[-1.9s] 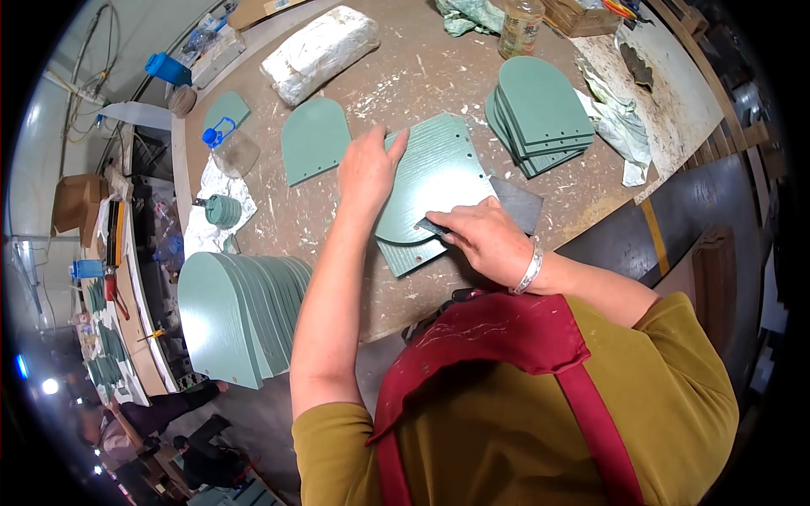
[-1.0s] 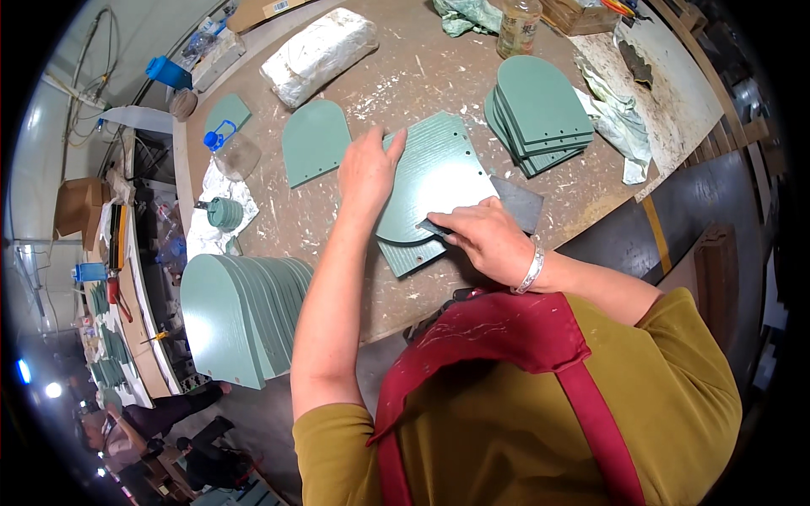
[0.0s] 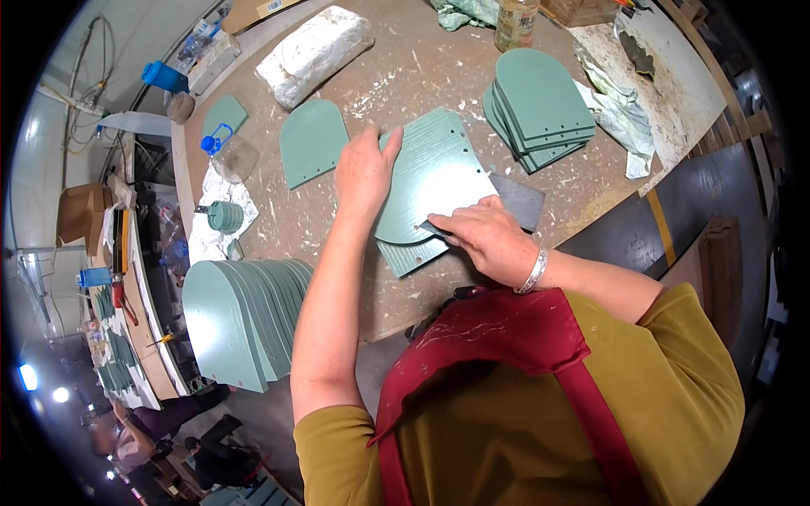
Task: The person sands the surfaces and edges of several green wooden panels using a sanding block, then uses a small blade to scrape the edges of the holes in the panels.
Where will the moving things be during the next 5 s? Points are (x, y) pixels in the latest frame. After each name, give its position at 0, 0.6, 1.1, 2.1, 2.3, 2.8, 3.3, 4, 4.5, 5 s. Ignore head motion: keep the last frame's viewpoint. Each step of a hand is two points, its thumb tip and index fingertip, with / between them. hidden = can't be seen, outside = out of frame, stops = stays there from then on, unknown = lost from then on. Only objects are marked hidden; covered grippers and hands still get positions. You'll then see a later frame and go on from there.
small metal blade: (433, 228) (436, 227) (437, 222) (468, 199) (457, 216) (447, 249) (470, 207) (516, 183) (494, 162) (495, 160)
green arched wooden panel: (430, 173) (432, 175) (426, 175) (417, 187) (417, 192) (419, 191) (419, 189) stops
left hand: (399, 133)/(378, 140) (398, 133)/(378, 141) (394, 134)/(373, 124) (400, 132)/(369, 110) (428, 143)/(407, 108) (428, 136)/(398, 125) (421, 134)/(393, 127) (442, 160)/(416, 146) (438, 205)/(428, 204) (387, 327)/(386, 333)
right hand: (453, 239)/(432, 219) (455, 242)/(435, 220) (457, 230)/(439, 214) (485, 212)/(471, 188) (476, 225)/(458, 202) (463, 257)/(447, 237) (486, 220)/(471, 195) (528, 200)/(517, 165) (510, 177)/(495, 149) (508, 172)/(493, 148)

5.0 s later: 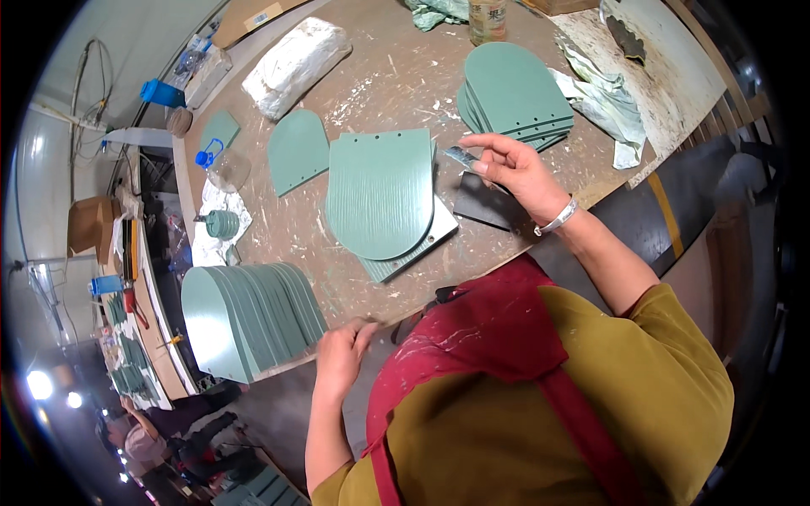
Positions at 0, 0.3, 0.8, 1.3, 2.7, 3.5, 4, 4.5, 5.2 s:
small metal blade: (462, 158) (512, 133) (552, 39) (544, 37) stops
gray sanding block: (483, 201) (483, 201) (483, 201) (483, 201) (501, 200) (332, 141) (289, 201) (286, 159) (326, 159)
green arched wooden panel: (381, 192) (381, 192) (381, 192) (381, 192) (382, 202) (384, 198) (377, 200) (384, 195) (384, 215)
left hand: (367, 324)/(367, 329) (347, 277)/(347, 274) (344, 248)/(328, 243) (320, 288)/(318, 281) (337, 201)/(311, 182) (448, 213)/(419, 182) (444, 213)/(415, 182) (448, 216)/(422, 185) (319, 212)/(323, 213)
right hand: (474, 170)/(459, 147) (527, 141)/(519, 129) (558, 35)/(554, 33) (379, 107)/(355, 93) (519, 223)/(508, 181) (359, 155)/(337, 128) (333, 203)/(306, 202) (321, 161)/(289, 160) (348, 183)/(324, 150)

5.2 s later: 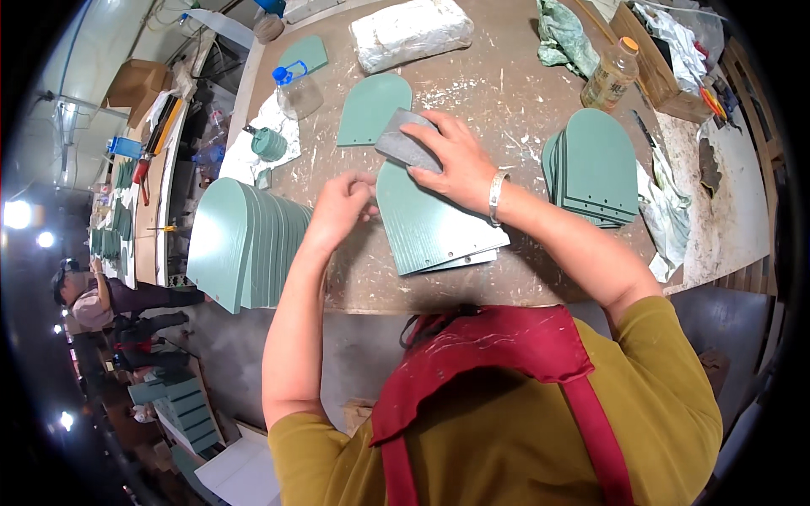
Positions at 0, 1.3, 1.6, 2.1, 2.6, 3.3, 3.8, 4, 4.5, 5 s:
gray sanding block: (409, 140) (415, 123) (480, 90) (506, 148) (494, 246) (351, 276) (687, 194) (659, 201) (539, 227) (491, 204)
green arched wooden panel: (434, 218) (435, 201) (365, 205) (444, 207) (449, 195) (437, 188) (584, 153) (598, 162) (619, 165) (619, 165)
left hand: (373, 183)/(375, 185) (507, 235)/(502, 210) (334, 214)/(324, 191) (400, 208)/(379, 183) (446, 200)/(435, 165) (473, 250)/(476, 211) (538, 118)/(529, 109) (563, 145)/(555, 137) (432, 210)/(412, 174) (432, 209)/(421, 174)
right hand: (416, 171)/(408, 130) (430, 110)/(414, 82) (499, 80)/(488, 64) (516, 153)/(511, 122) (503, 276)/(484, 238) (367, 287)/(350, 263) (691, 203)/(685, 176) (662, 207)/(659, 183) (534, 267)/(529, 213) (486, 236)/(482, 193)

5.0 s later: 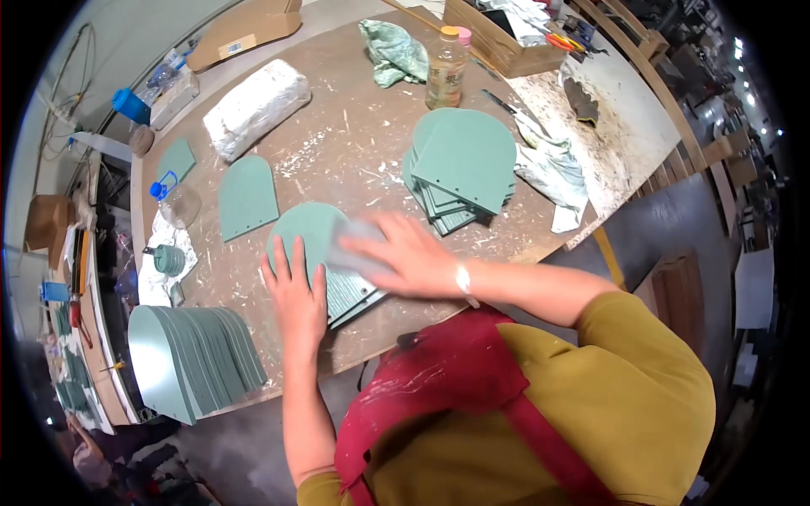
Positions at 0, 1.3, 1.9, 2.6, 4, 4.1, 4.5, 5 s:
gray sanding block: (358, 245) (269, 231) (260, 267) hidden (310, 256) stops
green arched wooden panel: (324, 257) (320, 271) (325, 279) (322, 267) stops
left hand: (317, 270)/(296, 241) (378, 299)/(366, 265) (380, 297)/(367, 264) (390, 114)/(384, 113) (440, 141)/(431, 132) stops
right hand: (370, 275)/(348, 238) (287, 246)/(270, 228) (281, 277)/(266, 264) (301, 303)/(277, 266) (472, 192)/(474, 152) stops

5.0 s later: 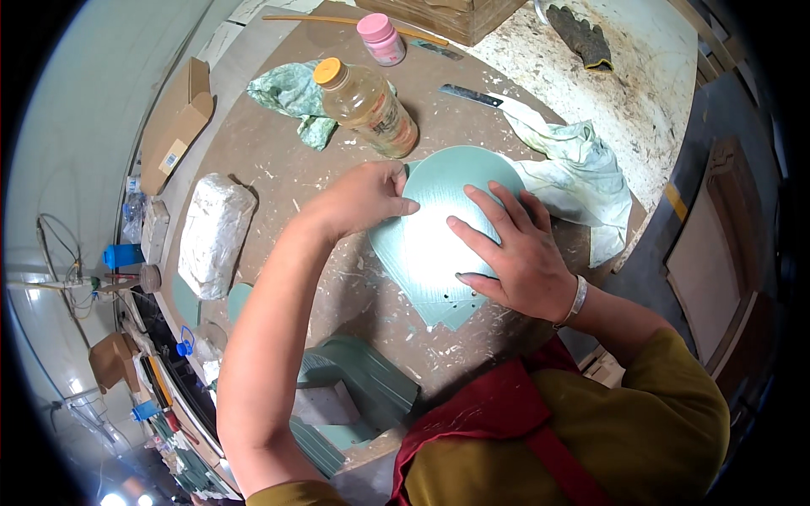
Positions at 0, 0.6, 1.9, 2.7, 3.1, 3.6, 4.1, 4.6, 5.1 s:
gray sanding block: (323, 404) (323, 404) (270, 317) (337, 358) (331, 356) (341, 325) (361, 349) (368, 377) (299, 337)
green arched wooden panel: (344, 382) (344, 382) (340, 380) (340, 380) (326, 389) (325, 413) (342, 378) (341, 377) (325, 397)
left hand: (412, 211)/(399, 202) (376, 216)/(374, 208) (406, 394)/(357, 387) (331, 412)/(310, 395) (315, 417)/(287, 407) (393, 419)/(379, 400) (312, 363)/(285, 348) (309, 360)/(282, 349) (401, 391)/(367, 367)
right hand: (470, 278)/(458, 224) (465, 274)/(453, 227) (281, 332)/(271, 302) (349, 375)/(336, 342) (345, 365)/(329, 339) (349, 332)/(340, 313) (397, 365)/(354, 361) (398, 396)/(360, 391) (311, 353)/(295, 324)

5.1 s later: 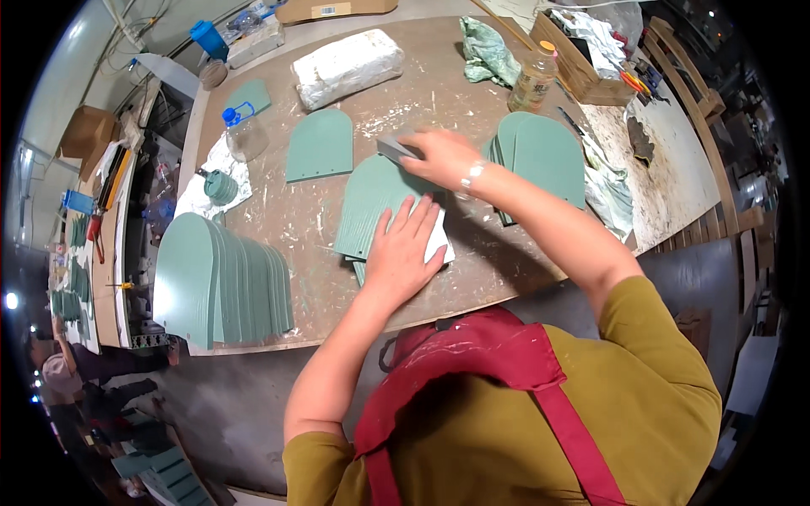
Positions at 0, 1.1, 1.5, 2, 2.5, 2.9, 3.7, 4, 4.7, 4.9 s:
gray sanding block: (397, 151) (482, 130) (607, 158) (579, 140) (461, 227) (440, 232) (430, 214) (422, 145) (345, 264) (328, 183)
green arched wooden panel: (383, 206) (392, 211) (492, 157) (534, 155) (534, 143) stops
left hand: (440, 250)/(433, 207) (360, 233)/(331, 243) (399, 160)/(409, 167) (486, 136)/(472, 151) (365, 180)/(348, 160) (369, 181)/(348, 166) (370, 180)/(359, 165) (398, 202)/(380, 166) (444, 251)/(425, 213) (443, 249)/(429, 204)
right hand: (405, 162)/(400, 142) (497, 141)/(490, 126) (620, 166)/(612, 155) (595, 145)/(583, 137) (475, 263)/(460, 224) (449, 259)/(434, 228) (441, 244)/(429, 208) (427, 163)/(424, 136) (365, 246)/(342, 247) (354, 202)/(339, 194)

